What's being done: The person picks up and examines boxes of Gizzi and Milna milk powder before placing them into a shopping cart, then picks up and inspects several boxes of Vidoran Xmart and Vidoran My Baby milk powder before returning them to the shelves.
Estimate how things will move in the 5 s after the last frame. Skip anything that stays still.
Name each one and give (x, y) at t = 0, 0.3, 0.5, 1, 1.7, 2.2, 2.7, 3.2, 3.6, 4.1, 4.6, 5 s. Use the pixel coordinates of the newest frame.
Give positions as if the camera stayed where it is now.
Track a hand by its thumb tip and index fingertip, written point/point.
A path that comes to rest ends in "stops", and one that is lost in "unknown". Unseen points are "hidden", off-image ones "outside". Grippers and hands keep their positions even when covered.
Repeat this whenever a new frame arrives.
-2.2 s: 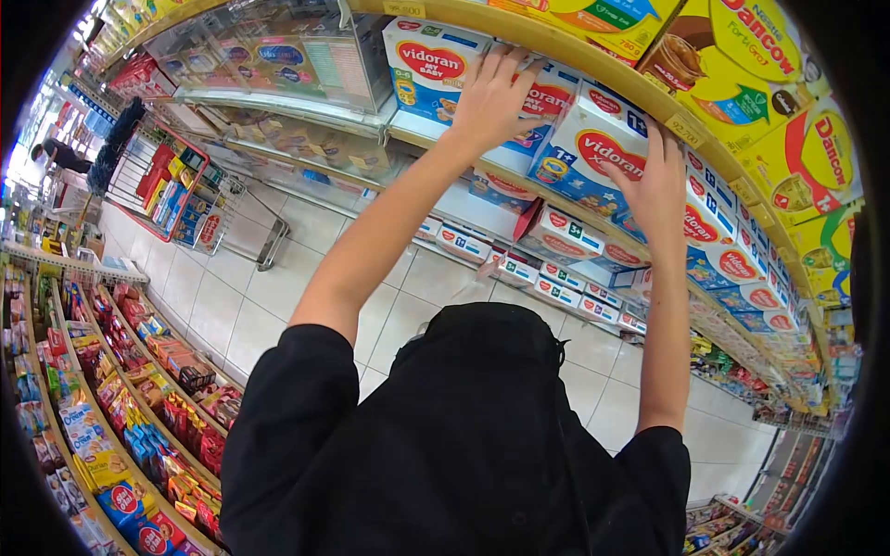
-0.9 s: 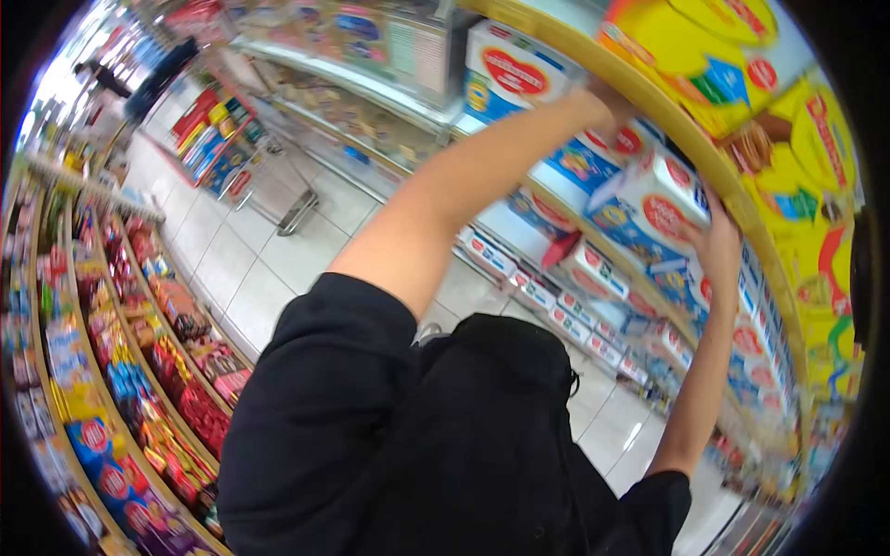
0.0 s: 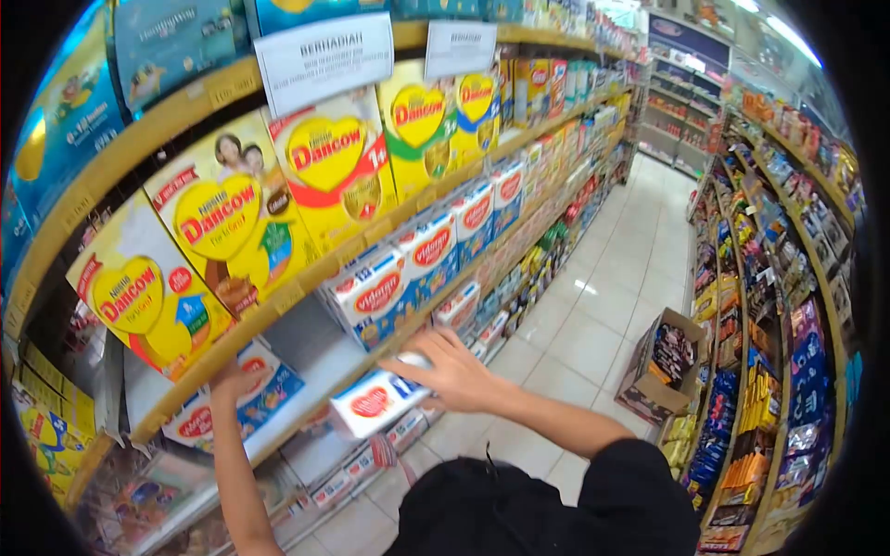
white and blue Vidoran Xmart 1+ milk box: (382, 398) (507, 424) (549, 425) (547, 469) (552, 497) (519, 458) (500, 463) (539, 499) (478, 517) (328, 500) (311, 451) (325, 434)
left hand: (268, 374)/(228, 332) (271, 378)/(236, 346) (316, 420)/(275, 397) (564, 502)/(522, 486) (576, 519)/(553, 520) (483, 493)/(487, 486) (500, 474)/(482, 478) (528, 512)/(509, 511) (481, 530)/(468, 532) (354, 513)/(344, 514) (325, 479)/(315, 475) (327, 466)/(311, 461)
right hand: (419, 401)/(386, 366) (524, 440)/(516, 408) (562, 437)/(558, 405) (600, 475)/(584, 447) (599, 489)/(581, 468) (545, 430)/(541, 440) (508, 453)/(506, 447) (549, 490)/(536, 482) (481, 500)/(475, 487) (546, 500)/(550, 482) stops

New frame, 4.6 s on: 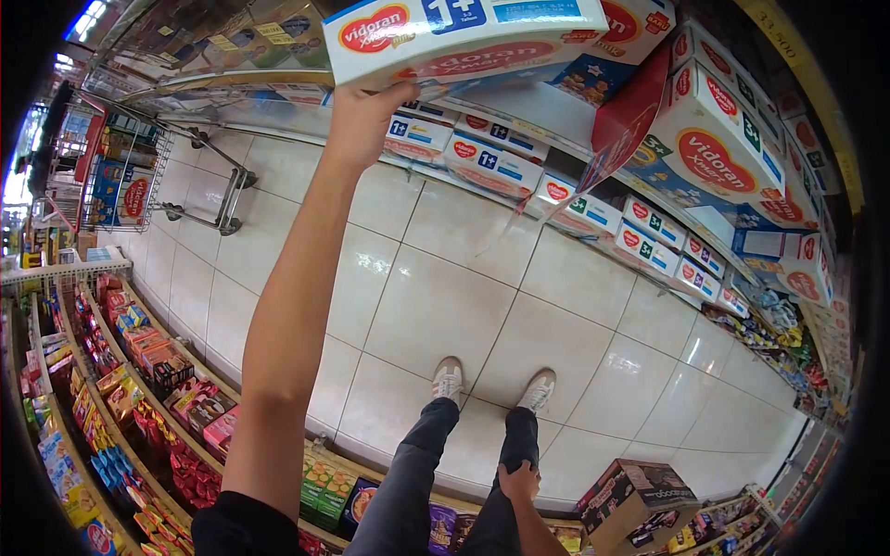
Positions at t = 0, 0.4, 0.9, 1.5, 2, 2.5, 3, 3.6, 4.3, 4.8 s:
white and blue Vidoran Xmart 1+ milk box: (466, 42) (530, 59) (424, 42) (480, 44) (472, 30) (524, 29) (575, 41) (560, 47) stops
left hand: (415, 89)/(410, 65) (454, 81)/(442, 44) (374, 79)/(365, 56) (393, 43)/(390, 24) (407, 53)/(402, 21) (448, 39)/(445, 12) (541, 52)/(517, 29) (409, 492)/(403, 474) (228, 427)/(242, 422) (122, 332)/(138, 335)
right hand: (501, 468)/(527, 461) (509, 465)/(534, 459) (512, 463)/(537, 458) (510, 462)/(535, 457) (508, 469)/(530, 467) (454, 430)/(473, 417) (464, 412)/(482, 401) (454, 427)/(473, 410) (193, 334)/(203, 334) (88, 184)/(83, 180)

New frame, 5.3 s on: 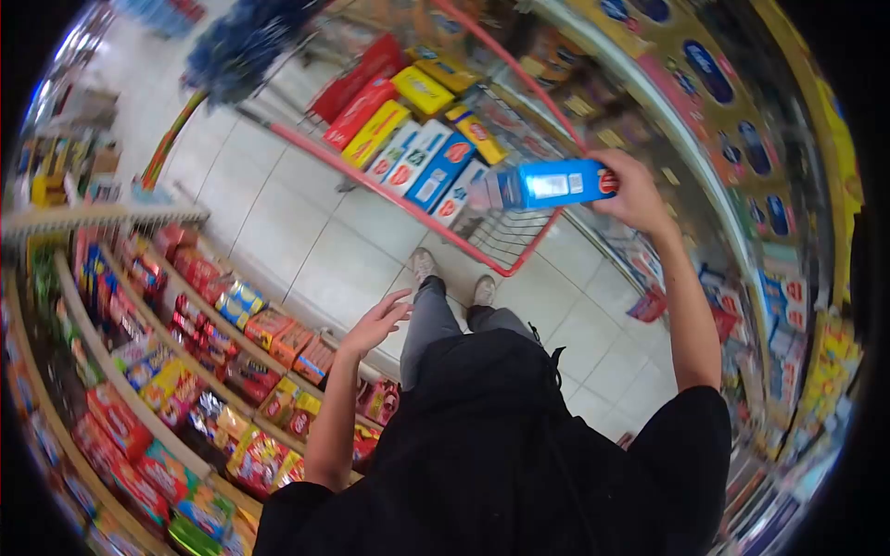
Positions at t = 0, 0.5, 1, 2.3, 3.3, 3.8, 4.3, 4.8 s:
white and blue Vidoran Xmart 1+ milk box: (549, 185) (678, 317) (669, 424) (713, 421) (698, 391) (693, 381) (725, 370) (719, 376)
left hand: (406, 304)/(410, 290) (627, 343)/(630, 278) (679, 429)/(685, 392) (727, 420)/(732, 396) (700, 395)/(708, 383) (693, 387)/(699, 377) (723, 380)/(731, 371) (716, 391)/(722, 377)
right hand: (591, 199)/(591, 160) (692, 393)/(687, 369) (631, 461)/(634, 444) (699, 438)/(694, 432) (708, 396)/(704, 394) (704, 387)/(702, 383) (732, 383)/(733, 379) (729, 387)/(737, 371)

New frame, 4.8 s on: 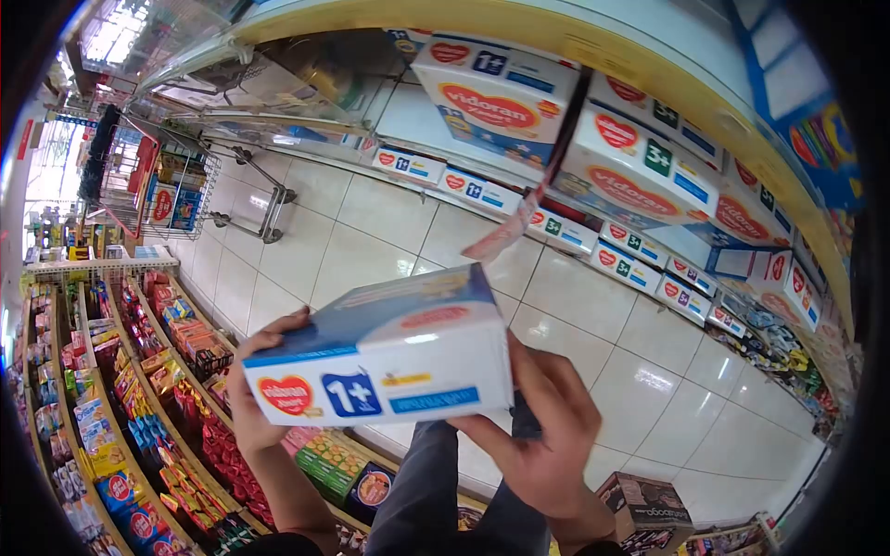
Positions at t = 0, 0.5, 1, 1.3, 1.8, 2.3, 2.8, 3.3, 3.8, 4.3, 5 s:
white and blue Vidoran Xmart 1+ milk box: (382, 350) (425, 205) (366, 148) (375, 134) (376, 114) (383, 126) (384, 153) (382, 151) (396, 127) (368, 94) (387, 85)
left hand: (322, 401)/(280, 333) (339, 231)/(327, 193) (303, 169)/(279, 124) (315, 159)/(287, 120) (315, 148)/(282, 112) (329, 152)/(297, 123) (334, 179)/(289, 149) (330, 175)/(289, 144) (336, 151)/(301, 110) (347, 136)/(311, 121) (404, 175)/(371, 149)
right hand: (453, 420)/(506, 334) (409, 226)/(464, 196) (344, 146)/(382, 114) (347, 141)/(394, 89) (348, 145)/(387, 79) (359, 149)/(388, 85) (366, 158)/(359, 90) (358, 150)/(342, 85) (382, 134)/(347, 85) (349, 105)/(334, 60) (352, 73)/(367, 34)

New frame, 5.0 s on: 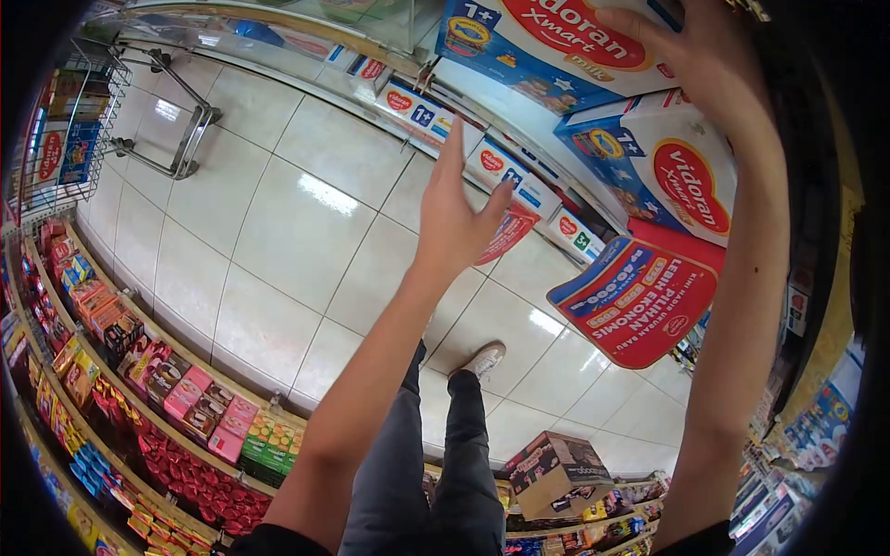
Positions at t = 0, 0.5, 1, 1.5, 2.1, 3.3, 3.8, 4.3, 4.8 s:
white and blue Vidoran Xmart 1+ milk box: (556, 39) (553, 73) (555, 105) (536, 86) (536, 86) (536, 86) hidden hidden hidden
left hand: (510, 185)/(457, 117) (370, 363)/(346, 345) (396, 390)/(385, 377) (397, 395)/(386, 381) (376, 431)/(360, 418) (188, 435)/(195, 421) (97, 369)/(108, 368) (50, 285)/(59, 285) unknown
right hand: (606, 21)/outside (587, 40)/outside (581, 49)/outside (524, 161)/(618, 84) (429, 458)/(442, 443) (236, 399)/(249, 401) unknown

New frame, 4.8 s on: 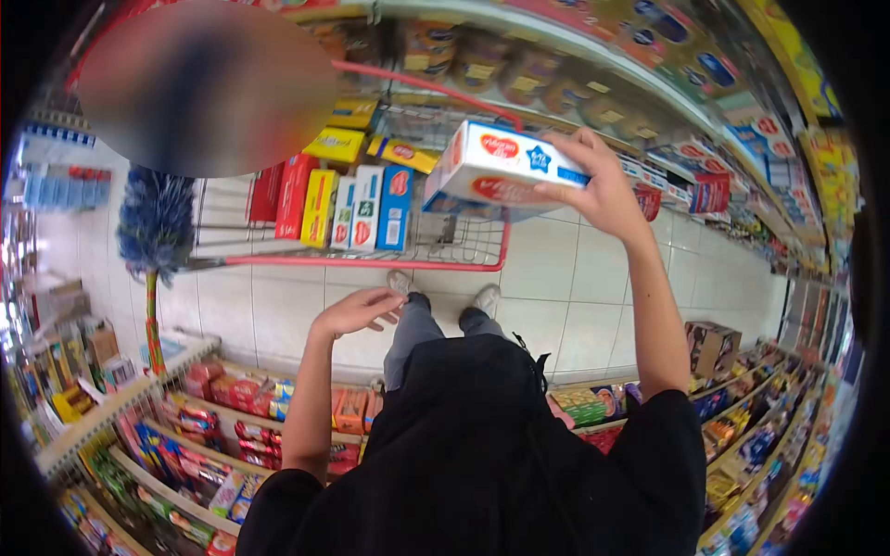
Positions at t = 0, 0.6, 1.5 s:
white and blue Vidoran My Baby milk box: (503, 170) (648, 286) (637, 268)
left hand: (398, 305)/(404, 296) (626, 311)/(616, 275) (625, 286)/(616, 267)
right hand: (539, 196)/(547, 142) (673, 303)/(679, 273) (653, 312)/(661, 284)

